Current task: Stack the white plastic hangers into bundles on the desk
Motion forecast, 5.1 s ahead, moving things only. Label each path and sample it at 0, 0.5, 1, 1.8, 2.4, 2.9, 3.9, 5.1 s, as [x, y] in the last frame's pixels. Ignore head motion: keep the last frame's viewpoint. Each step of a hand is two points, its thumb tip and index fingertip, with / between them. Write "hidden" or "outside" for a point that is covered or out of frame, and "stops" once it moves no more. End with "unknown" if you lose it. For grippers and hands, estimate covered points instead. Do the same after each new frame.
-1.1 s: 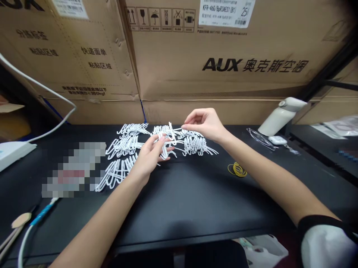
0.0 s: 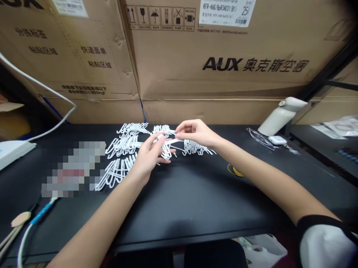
bundle of white plastic hangers: [165, 149] [145, 137] [149, 138] [169, 148] [168, 146] [165, 148] [146, 138] [151, 141]
white plastic hanger: hidden [168, 149] [175, 143] [174, 135] [170, 139] [169, 141] hidden hidden
white plastic hanger: hidden hidden hidden hidden hidden hidden [167, 147] [173, 143]
left hand: [167, 137]/[166, 133] [142, 131]/[143, 133] [145, 132]/[147, 133] [171, 140]/[169, 132] [166, 138]/[163, 129] [167, 137]/[165, 128] [143, 129]/[143, 126] [148, 132]/[148, 128]
right hand: [176, 136]/[176, 135] [179, 150]/[177, 152] [183, 138]/[182, 137] [180, 130]/[186, 128] [178, 135]/[184, 134] [177, 141]/[181, 137] [179, 147]/[177, 150] [179, 138]/[181, 139]

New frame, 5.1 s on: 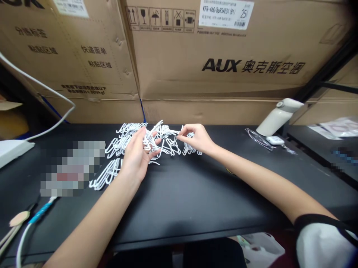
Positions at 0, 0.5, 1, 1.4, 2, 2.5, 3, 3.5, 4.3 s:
bundle of white plastic hangers: [150, 141] [150, 141] [151, 140] [153, 143] [162, 145] [162, 145] [161, 144] [162, 145] [168, 149]
white plastic hanger: [172, 143] [170, 145] [170, 137] [175, 123] [173, 129] [177, 126] [169, 133] [169, 137] hidden
left hand: [148, 131]/[148, 127] [148, 131]/[148, 128] [148, 131]/[148, 128] [151, 131]/[149, 126] [166, 136]/[160, 124] [166, 136]/[160, 124] [163, 134]/[158, 124] [164, 135]/[161, 125] [168, 137]/[169, 130]
right hand: [178, 137]/[181, 139] [176, 141]/[176, 142] [176, 135]/[178, 134] [188, 115]/[193, 117] [184, 121]/[187, 122] [187, 118]/[190, 119] [178, 128]/[181, 128] [175, 136]/[176, 135] [175, 144]/[174, 143]

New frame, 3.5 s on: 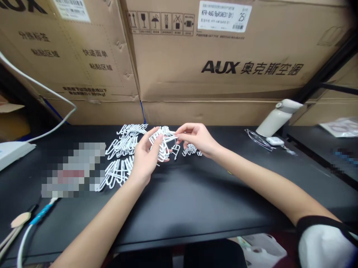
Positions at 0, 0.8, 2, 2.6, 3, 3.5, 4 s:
bundle of white plastic hangers: [162, 147] [168, 150] [165, 155] [156, 145] [156, 145] [158, 149] [160, 150]
white plastic hanger: [175, 150] [175, 150] [175, 150] [175, 150] [174, 142] [177, 133] [176, 133]
left hand: [164, 137]/[161, 127] [168, 139]/[169, 131] [169, 141]/[173, 139] [154, 136]/[156, 132] [155, 138]/[157, 133] [156, 137]/[159, 135] [161, 139]/[163, 136]
right hand: [175, 137]/[176, 136] [175, 145]/[174, 144] [173, 152]/[172, 154] [180, 131]/[179, 137] [180, 131]/[178, 133] [185, 121]/[182, 121] [188, 119]/[183, 118]

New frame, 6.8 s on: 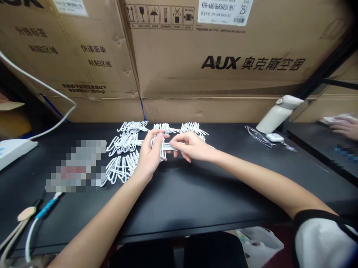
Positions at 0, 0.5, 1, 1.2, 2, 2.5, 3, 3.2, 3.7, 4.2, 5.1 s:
bundle of white plastic hangers: [162, 147] [155, 145] [151, 145] [152, 144] [160, 146] [164, 146] [163, 148] [164, 147] [163, 148] [168, 149] [169, 155]
white plastic hanger: hidden [167, 148] [164, 148] [167, 143] [176, 139] [171, 140] [170, 141] [170, 140] hidden hidden hidden
left hand: [165, 134]/[166, 132] [153, 133]/[154, 130] [152, 130]/[149, 130] [154, 131]/[149, 128] [165, 134]/[161, 131] [163, 132]/[164, 132] [167, 134]/[165, 130] [165, 133]/[165, 130] [168, 135]/[166, 132] [177, 142]/[177, 137] [177, 141]/[179, 138]
right hand: [170, 144]/[174, 154] [176, 128]/[175, 140] [178, 149]/[178, 154] [182, 141]/[180, 145] [188, 135]/[189, 132] [181, 137]/[183, 135] [176, 138]/[179, 137] [177, 138]/[179, 137] [172, 144]/[174, 146] [171, 156]/[180, 162] [174, 162]/[177, 168]

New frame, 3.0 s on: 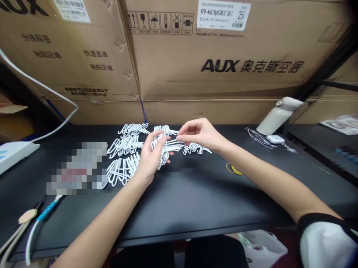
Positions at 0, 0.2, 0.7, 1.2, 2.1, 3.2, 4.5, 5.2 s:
bundle of white plastic hangers: [164, 150] [165, 149] [164, 150] [168, 152] [170, 157] [169, 157] [155, 146] [162, 149]
white plastic hanger: hidden hidden hidden hidden hidden hidden [172, 138] [189, 135]
left hand: [167, 137]/[165, 132] [166, 135]/[165, 132] [169, 137]/[167, 134] [177, 144]/[177, 139] [178, 144]/[179, 140] [179, 143]/[179, 140] [149, 129]/[151, 128] [161, 132]/[162, 131]
right hand: [176, 140]/[179, 139] [177, 141]/[179, 139] [172, 146]/[174, 148] [172, 158]/[180, 164] [174, 164]/[178, 170] [176, 155]/[180, 162] [187, 140]/[184, 144] [200, 135]/[197, 128]

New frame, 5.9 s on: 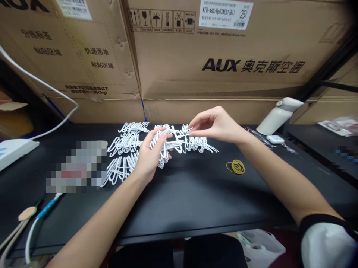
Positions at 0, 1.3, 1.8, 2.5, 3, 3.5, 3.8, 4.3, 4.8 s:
white plastic hanger: [181, 138] [179, 147] [181, 142] [178, 147] [183, 142] [178, 144] [173, 147] [171, 146] hidden
left hand: [168, 134]/[167, 129] [168, 139]/[172, 138] [172, 140]/[169, 137] [172, 140]/[171, 136] [171, 140]/[168, 135] [171, 139]/[168, 134] [172, 138]/[169, 134] [169, 137]/[170, 136] [178, 141]/[176, 137]
right hand: [191, 137]/[189, 132] [189, 143]/[188, 139] [190, 140]/[189, 136] [187, 143]/[186, 139] [191, 139]/[191, 135] [187, 141]/[187, 137] [183, 144]/[183, 140] [180, 145]/[179, 144] [174, 154]/[180, 156]

